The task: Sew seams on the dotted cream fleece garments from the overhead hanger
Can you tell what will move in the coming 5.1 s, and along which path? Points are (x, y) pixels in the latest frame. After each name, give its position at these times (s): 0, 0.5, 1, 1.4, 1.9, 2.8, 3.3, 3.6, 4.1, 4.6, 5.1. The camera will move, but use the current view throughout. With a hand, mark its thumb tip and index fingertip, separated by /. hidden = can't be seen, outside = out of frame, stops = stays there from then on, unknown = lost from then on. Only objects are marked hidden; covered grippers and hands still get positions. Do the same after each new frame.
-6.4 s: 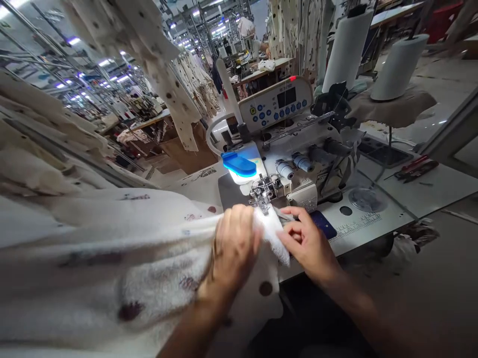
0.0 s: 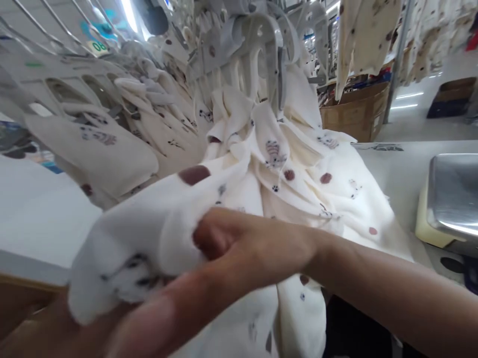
dotted cream fleece garment: (284, 204) (287, 209) (290, 214) (292, 200) (266, 203) (265, 212) (271, 196) (291, 188) (284, 184) (282, 179) (285, 178)

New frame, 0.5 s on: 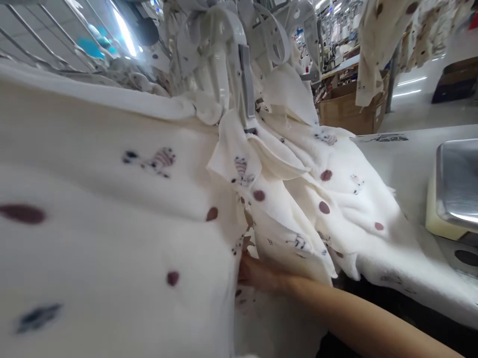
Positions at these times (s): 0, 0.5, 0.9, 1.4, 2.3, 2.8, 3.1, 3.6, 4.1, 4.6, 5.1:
dotted cream fleece garment: (289, 208) (293, 213) (294, 198) (268, 203) (267, 212) (272, 196) (293, 187) (284, 182) stops

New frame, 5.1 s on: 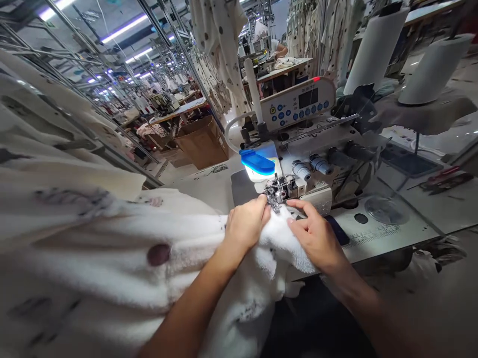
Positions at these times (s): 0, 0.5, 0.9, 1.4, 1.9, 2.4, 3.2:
dotted cream fleece garment: (146, 268) (144, 276) (149, 280) (149, 288) (142, 289) (163, 268) (154, 260)
left hand: (265, 208)/(261, 211) (266, 252)/(281, 240) (287, 272)/(294, 261) (294, 292)/(303, 283) (285, 271)/(295, 254) (262, 243)/(276, 225) (247, 192)/(254, 189)
right hand: (288, 221)/(284, 208) (291, 252)/(293, 234) (294, 277)/(304, 289) (313, 288)/(317, 301) (318, 268)/(313, 277) (301, 239)/(297, 240) (277, 276)/(271, 266)

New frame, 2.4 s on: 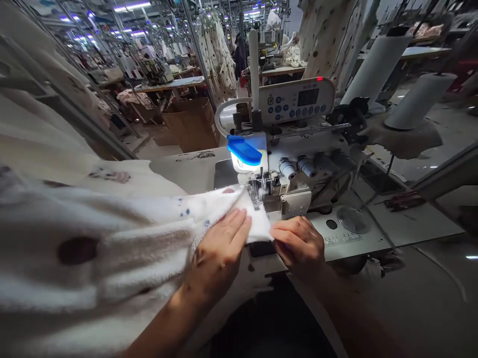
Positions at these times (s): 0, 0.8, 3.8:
dotted cream fleece garment: (112, 254) (104, 243) hidden
left hand: (234, 238)/(251, 221) (229, 185)/(237, 182) unknown
right hand: (274, 239)/(269, 239) (244, 273)/(240, 262) unknown

